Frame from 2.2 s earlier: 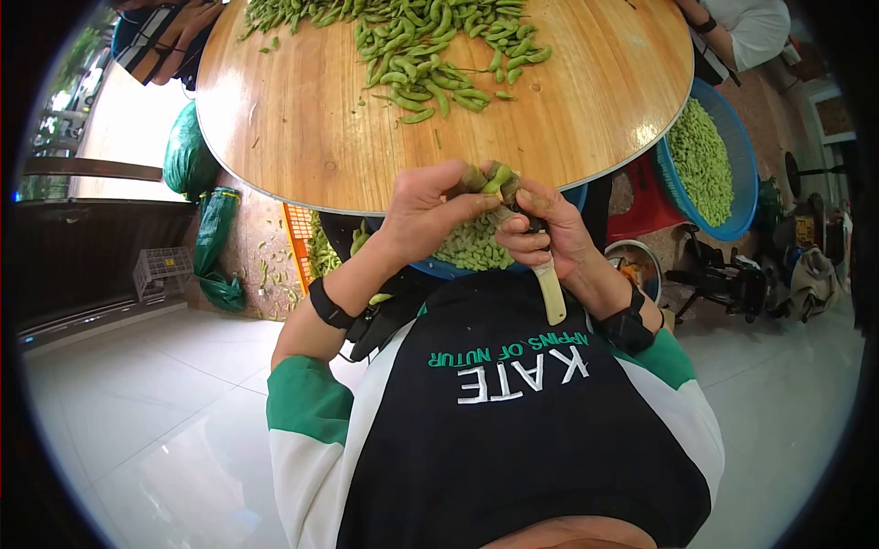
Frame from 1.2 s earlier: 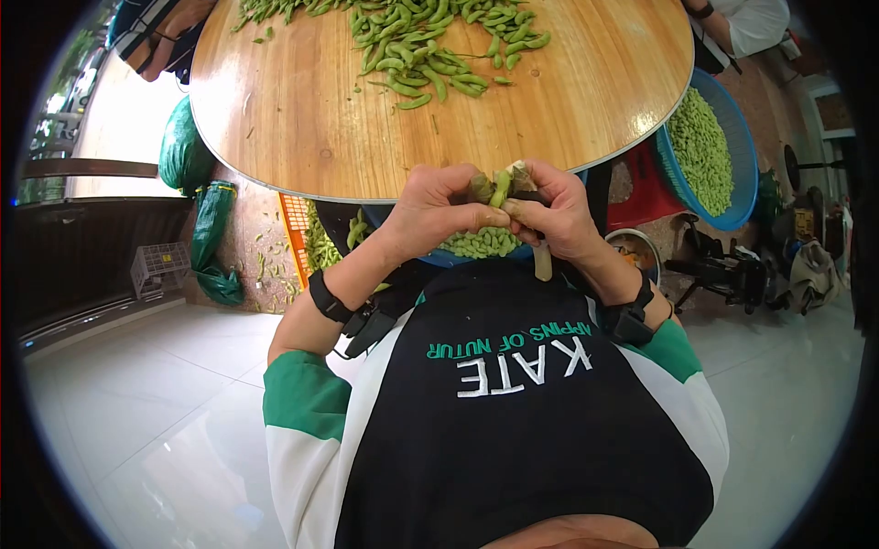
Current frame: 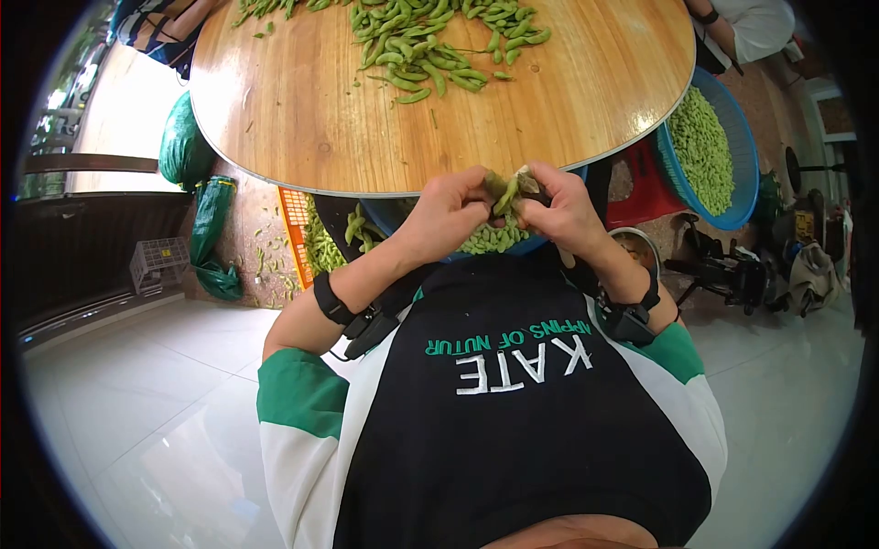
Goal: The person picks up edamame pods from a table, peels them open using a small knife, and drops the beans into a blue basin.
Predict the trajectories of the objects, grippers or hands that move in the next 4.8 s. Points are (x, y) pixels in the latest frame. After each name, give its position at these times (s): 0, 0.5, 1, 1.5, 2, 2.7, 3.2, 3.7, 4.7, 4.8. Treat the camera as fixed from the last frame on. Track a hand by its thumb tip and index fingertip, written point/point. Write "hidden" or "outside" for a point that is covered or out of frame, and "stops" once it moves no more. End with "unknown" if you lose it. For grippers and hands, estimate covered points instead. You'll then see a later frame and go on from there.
small knife with cream handle: (564, 253) (548, 247) (548, 249) (545, 250) (542, 251) (515, 246) (525, 229) (529, 226) (532, 239) (531, 240)
green edamame pod: (507, 196) (508, 190) (499, 196) (487, 205) hidden hidden hidden hidden hidden hidden
green edamame pod: (412, 96) (412, 96) (412, 96) (412, 96) (412, 96) (372, 94) (384, 94) (480, 124) (485, 135) (486, 137)
left hand: (489, 210)/(499, 207) (500, 200)/(499, 189) (491, 192)/(493, 194) (482, 205)/(478, 206) (375, 109)/(376, 101) (374, 104)/(357, 94) (374, 111)/(367, 103) (469, 141)/(465, 137) (470, 151)/(463, 147) (472, 155)/(464, 152)
right hand: (518, 205)/(514, 194) (513, 192)/(513, 195) (507, 207)/(503, 200) (499, 201)/(505, 186) (497, 211)/(491, 201) (491, 198)/(473, 203) (501, 161)/(473, 147) (507, 149)/(482, 148) (508, 149)/(487, 144) (511, 155)/(487, 150)

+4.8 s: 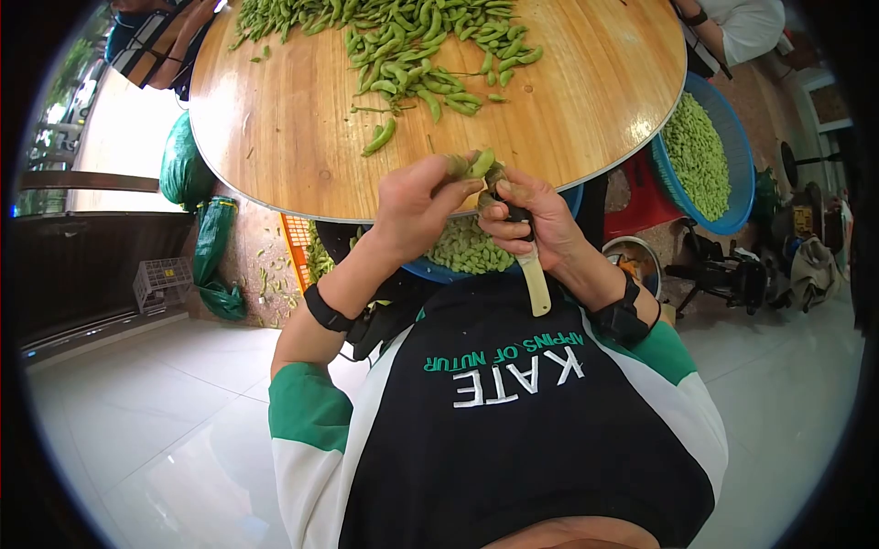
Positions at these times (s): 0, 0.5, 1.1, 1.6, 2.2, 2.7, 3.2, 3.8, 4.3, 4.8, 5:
green edamame pod: (482, 165) (493, 193) (497, 218) (493, 223) hidden hidden hidden hidden hidden hidden hidden
curved green edamame pod: (382, 137) (382, 137) (382, 137) (382, 137) (384, 133) (457, 168) (457, 175) (463, 183) (473, 175) (486, 185) (498, 189)
left hand: (469, 183)/(461, 179) (477, 216)/(471, 212) (487, 236)/(479, 225) (480, 234)/(478, 224) (376, 148)/(366, 142) (445, 191)/(445, 179) (451, 195)/(454, 187) (447, 197)/(461, 187) (456, 189)/(456, 184) (473, 194)/(480, 197) (482, 204)/(478, 203)
right hand: (507, 182)/(484, 177) (498, 199)/(503, 173) (510, 221)/(514, 204) (511, 220)/(515, 204) (502, 212)/(481, 198) (487, 186)/(456, 168) (488, 192)/(462, 188) (493, 194)/(467, 190) (500, 185)/(475, 182) (502, 204)/(489, 195) (497, 199)/(499, 170)

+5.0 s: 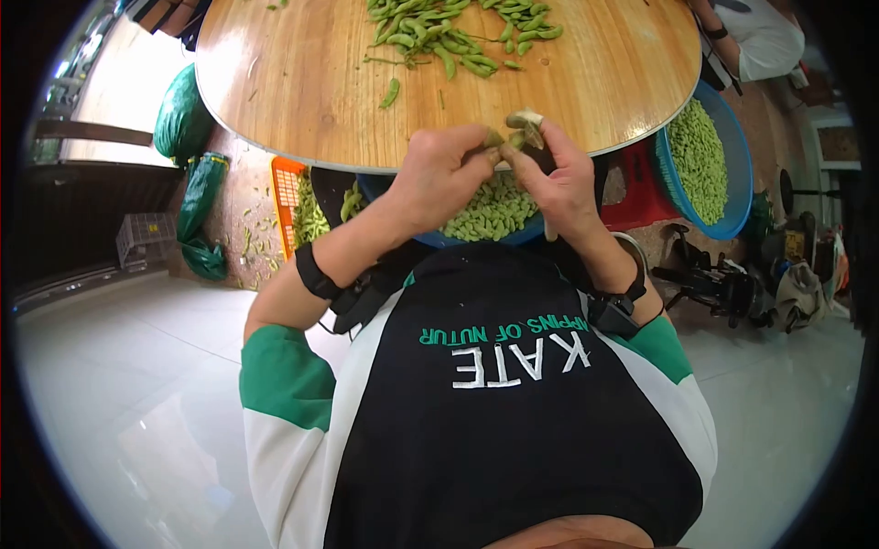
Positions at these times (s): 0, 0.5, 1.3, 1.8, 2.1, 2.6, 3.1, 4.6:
curved green edamame pod: (510, 143) (496, 132) hidden hidden hidden hidden hidden hidden
left hand: (492, 155)/(487, 155) (481, 136)/(479, 131) (396, 221)/(393, 212) (404, 171)/(413, 154) (406, 163)/(413, 145) (373, 181)/(377, 165) (342, 198)/(349, 183) (367, 183)/(378, 167)
right hand: (507, 153)/(512, 126) (501, 141)/(507, 126) (477, 184)/(474, 169) (516, 151)/(517, 133) (506, 135)/(509, 117) (521, 129)/(524, 118) (503, 195)/(493, 180) (518, 121)/(520, 107)

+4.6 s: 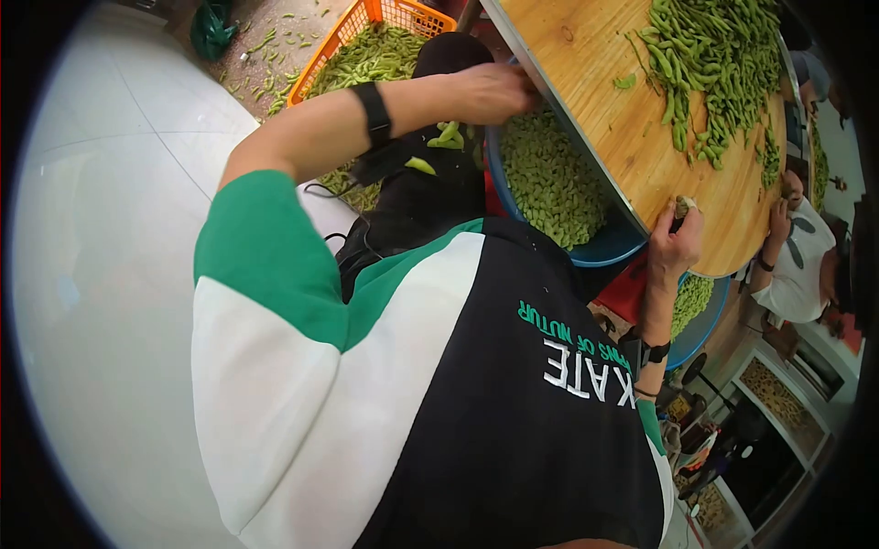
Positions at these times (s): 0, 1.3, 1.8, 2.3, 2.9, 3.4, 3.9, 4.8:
left hand: (506, 103)/(527, 101) (538, 103)/(563, 93) (433, 46)/(453, 30) (542, 141)/(566, 131) (549, 149)/(576, 135) (563, 176)/(589, 154) (550, 143)/(554, 134) (546, 153)/(549, 150)

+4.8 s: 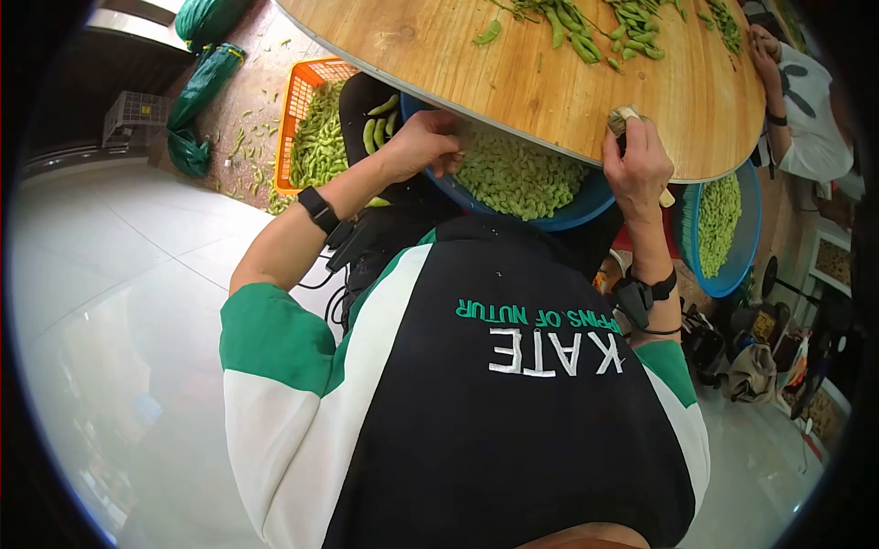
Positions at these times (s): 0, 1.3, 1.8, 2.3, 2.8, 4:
small knife with cream handle: (665, 196) hidden hidden (631, 209) (618, 232) (619, 233)
small green edamame pod: hidden hidden hidden outside (611, 115) (604, 122)

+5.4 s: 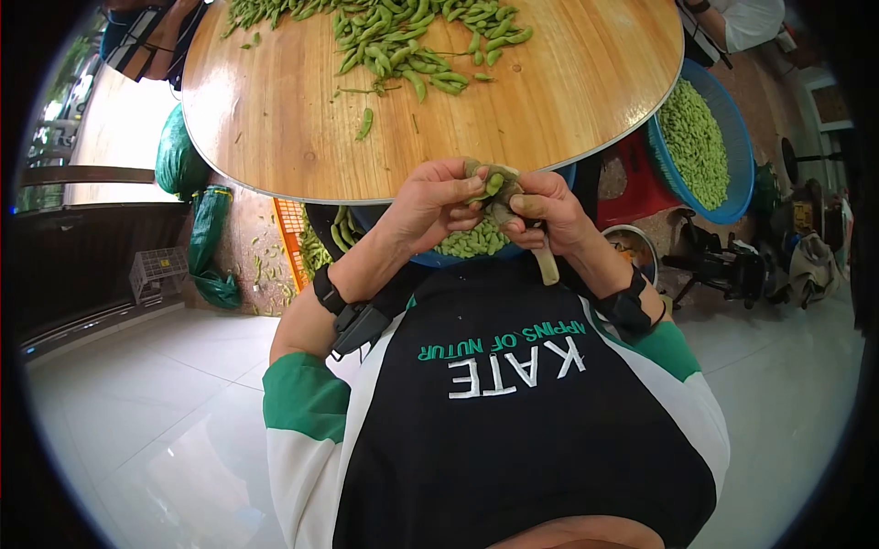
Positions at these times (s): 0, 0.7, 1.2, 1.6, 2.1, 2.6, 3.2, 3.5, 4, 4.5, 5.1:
small knife with cream handle: (541, 250) (537, 260) (532, 250) (565, 217) (594, 188) (613, 168) (614, 149) (624, 162) (649, 203) (700, 322) (707, 316)
short green edamame pod: (364, 124) (364, 124) (364, 124) (364, 124) (364, 124) (364, 124) (364, 124) (364, 124) (364, 124) (386, 110) (419, 91)
small green edamame pod: (492, 185) (493, 164) (490, 159) (491, 165) (350, 140) (335, 143) (335, 143) (335, 143) (335, 143) hidden hidden
blue basin of shelled beans: (471, 237) (471, 237) (471, 237) (471, 237) (471, 237) (471, 237) (461, 214) (465, 218) (466, 218) (484, 212) (484, 212)
left hand: (478, 181)/(485, 183) (472, 180)/(474, 168) (469, 173)/(469, 168) (481, 181)/(470, 188) (358, 157)/(355, 143) (409, 248)/(413, 259) (350, 206)/(354, 200) (339, 190)/(340, 184) (366, 260)/(359, 253) (410, 88)/(387, 94) (409, 110)/(406, 103)
right hand: (517, 202)/(485, 180) (514, 179)/(483, 161) (498, 189)/(483, 161) (499, 188)/(503, 168) (508, 226)/(500, 209) (550, 143)/(540, 126) (556, 145)/(545, 126) (565, 143)/(560, 122) (581, 183)/(585, 171) (823, 349)/(823, 368) (681, 210)/(636, 186)

